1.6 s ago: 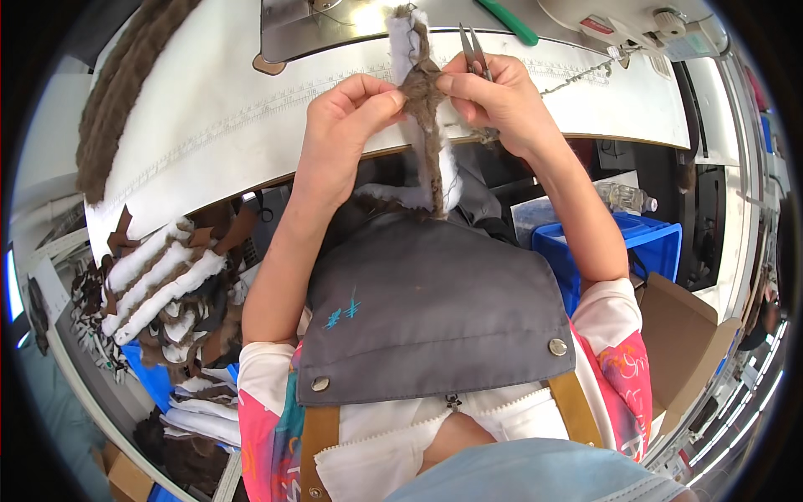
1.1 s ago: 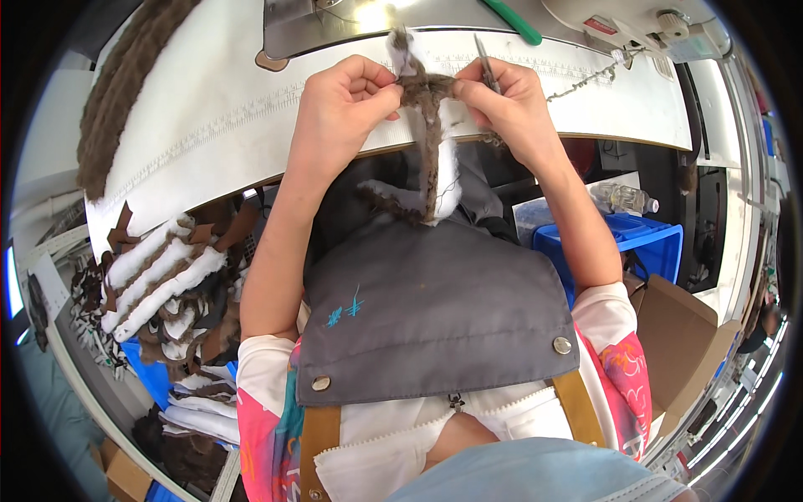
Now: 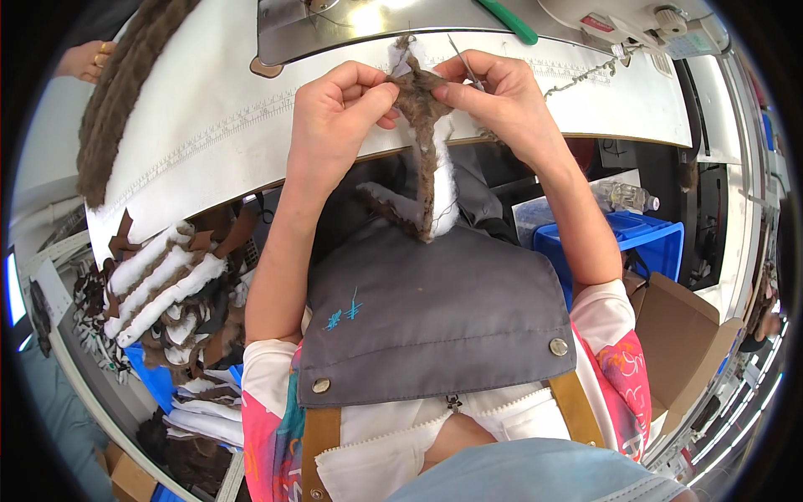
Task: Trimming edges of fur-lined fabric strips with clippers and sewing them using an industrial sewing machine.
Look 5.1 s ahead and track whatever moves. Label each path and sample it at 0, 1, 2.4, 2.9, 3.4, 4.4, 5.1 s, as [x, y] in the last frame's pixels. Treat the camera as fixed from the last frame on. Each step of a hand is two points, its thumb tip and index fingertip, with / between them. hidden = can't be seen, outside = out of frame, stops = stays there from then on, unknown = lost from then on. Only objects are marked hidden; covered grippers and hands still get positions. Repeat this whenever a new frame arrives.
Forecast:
brown fur strip with white lining: [432, 157] [456, 144] [439, 137] [385, 108] [374, 66] [389, 71] [416, 66]
metal thread snips on a cord: [472, 73] [454, 50] [481, 94] [604, 75] [471, 106] [478, 87] [487, 162]
left hand: [391, 87]/[394, 88] [405, 36]/[413, 29] [456, 96]/[430, 47] [409, 120]/[395, 128] [383, 63]/[362, 33] [406, 130]/[400, 127] [437, 119]/[432, 123]
right hand: [441, 90]/[434, 82] [427, 72]/[410, 75] [440, 70]/[436, 78] [549, 80]/[559, 20] [437, 113]/[436, 105] [434, 108]/[429, 107] [490, 119]/[435, 189]

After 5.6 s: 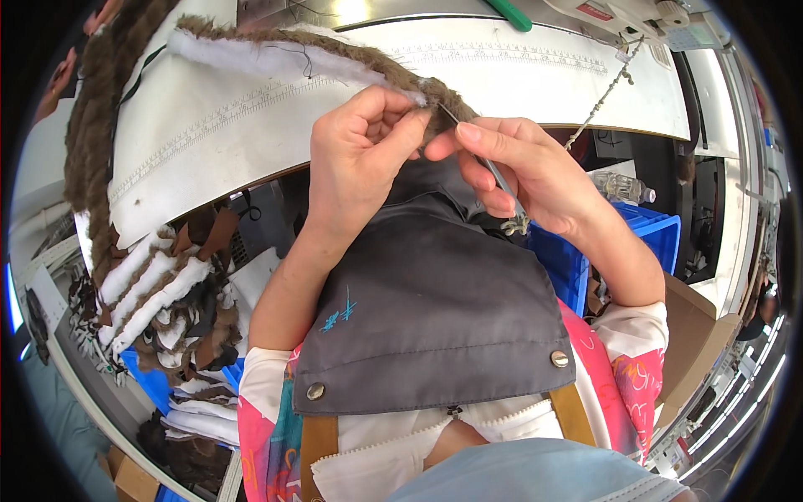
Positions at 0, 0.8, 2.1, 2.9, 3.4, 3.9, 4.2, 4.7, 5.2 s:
brown fur strip with white lining: [364, 70] [347, 59] [374, 65] [379, 61] [374, 55] [390, 60] [391, 59] [385, 62] [359, 70]
metal thread snips on a cord: [489, 163] [508, 96] [504, 157] [482, 166] [514, 119] [484, 99] [495, 93] [463, 112] [457, 104]
left hand: [422, 112]/[419, 117] [402, 120]/[391, 120] [406, 122]/[403, 125] [418, 122]/[413, 131] [410, 124]/[403, 128] [404, 131]/[399, 135] [414, 128]/[411, 135] [412, 135]/[404, 134] [408, 128]/[405, 136]
right hand: [463, 121]/[432, 156] [445, 131]/[453, 131] [503, 110]/[440, 163] [458, 124]/[430, 164] [466, 131]/[463, 134] [451, 122]/[448, 125] [461, 118]/[455, 115] [437, 121]/[438, 118] [439, 118]/[435, 104]

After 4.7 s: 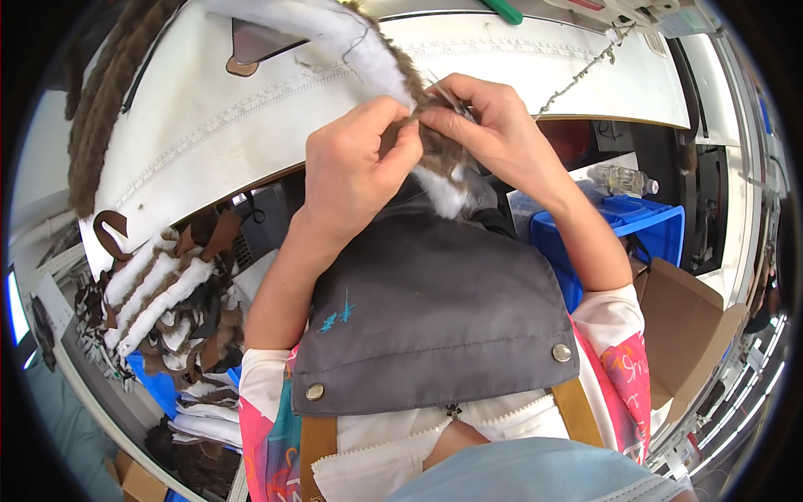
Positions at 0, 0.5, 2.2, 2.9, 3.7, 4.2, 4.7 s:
brown fur strip with white lining: [379, 60] [354, 69] [364, 67] [382, 61] [388, 62] [381, 61] [384, 67]
metal thread snips on a cord: [458, 105] [452, 99] [465, 127] [539, 148] [477, 158] [476, 156] [480, 88]
right hand: [432, 116]/[434, 113] [434, 113]/[431, 100] [431, 136]/[451, 130] [544, 91]/[464, 161] [455, 113]/[427, 155] [453, 116]/[444, 148] [443, 112]/[430, 104]

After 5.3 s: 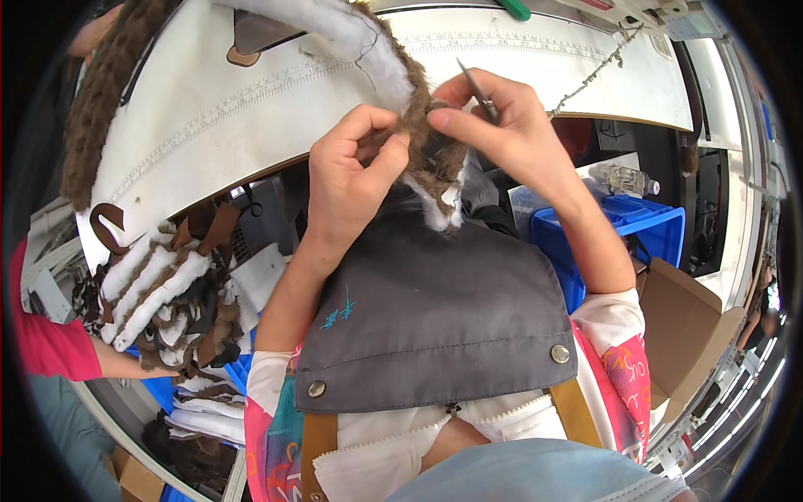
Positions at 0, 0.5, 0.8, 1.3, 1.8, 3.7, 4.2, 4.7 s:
brown fur strip with white lining: [383, 60] [383, 62] [384, 60] [378, 54] [359, 44] [187, 223] [150, 187] [212, 72]
metal thread snips on a cord: [482, 98] [471, 96] [478, 85] [464, 141] [470, 156] hidden hidden [536, 37]
left hand: [404, 134]/[400, 131] [404, 117]/[383, 138] [402, 114]/[380, 138] [404, 106]/[387, 130] [376, 26]/[415, 56] [210, 249]/[249, 259] [171, 190]/[215, 180] [232, 89]/[276, 100]
right hand: [443, 114]/[437, 109] [450, 109]/[445, 100] [449, 107]/[435, 105] [463, 139]/[452, 117] [432, 155]/[449, 142] unknown

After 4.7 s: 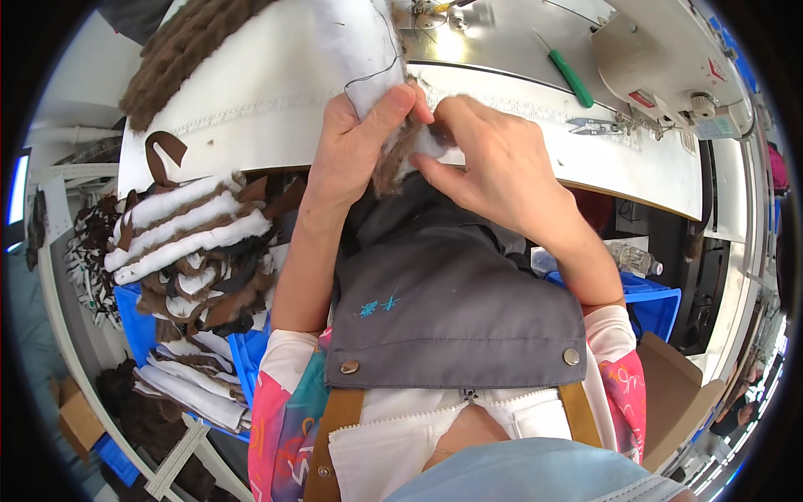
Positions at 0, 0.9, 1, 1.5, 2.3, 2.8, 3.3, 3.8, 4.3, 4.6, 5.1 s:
brown fur strip with white lining: [373, 63] [320, 34] [235, 24] [372, 32] [345, 41] [364, 44] [394, 55] [402, 60] [395, 56] [388, 36] [402, 28]
left hand: [398, 86]/[416, 111] [302, 22]/[347, 32] [218, 31]/[253, 30] [395, 36]/[421, 64] [314, 27]/[370, 50] [362, 43]/[414, 65] [392, 80]/[440, 94] [414, 90]/[418, 84] [389, 64]/[401, 64] [378, 11]/[371, 13] [376, 28]/[398, 8]
right hand: [429, 155]/[447, 127] [436, 147]/[458, 147] [452, 165]/[474, 173] [420, 127]/[434, 103] [412, 146]/[427, 107] [431, 151]/[455, 103] [436, 156]/[423, 126] [441, 178]/[449, 172] [444, 126]/[428, 110] [427, 82]/[411, 67] [428, 60]/[427, 54]

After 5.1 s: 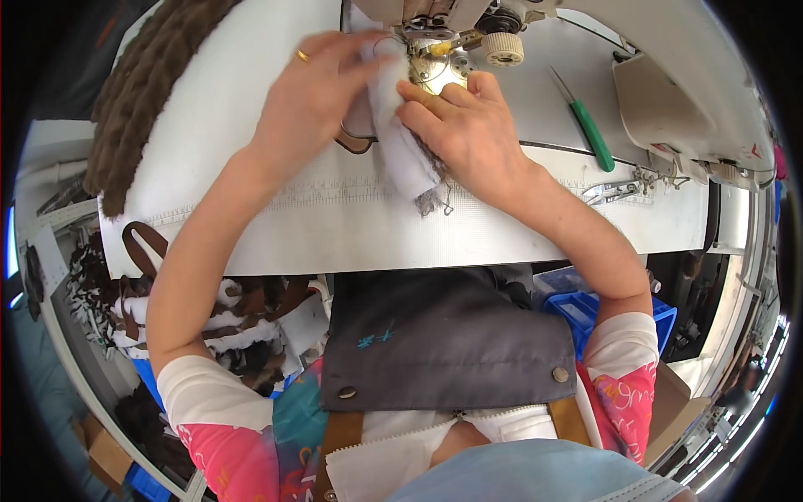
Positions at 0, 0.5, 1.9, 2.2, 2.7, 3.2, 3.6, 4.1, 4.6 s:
brown fur strip with white lining: [389, 88] [398, 81] [403, 84] [402, 81] [404, 80] [406, 92] [410, 87] [417, 91] [411, 84]
metal thread snips on a cord: [612, 192] [612, 192] [612, 192] [612, 192] [612, 192] [628, 199] [639, 204] [658, 214] [658, 214]
green-handled awl: [586, 124] [586, 124] [586, 124] [586, 124] [586, 124] [586, 124] [586, 124] [492, 148] [437, 129]
left hand: [354, 83]/[380, 54] [364, 71]/[391, 53] [378, 60]/[393, 51] [376, 63]/[389, 54] [377, 64]/[390, 56] [370, 117]/[377, 87] [416, 170]/[421, 152] [410, 104]/[411, 74] [407, 119]/[409, 87]
right hand: [424, 126]/[423, 119] [432, 106]/[430, 98] [434, 100]/[433, 92] [432, 100]/[431, 97] [433, 99]/[434, 97] [586, 172]/[565, 138] [642, 215]/[641, 199] [488, 183]/[497, 124] [441, 165]/[444, 122]

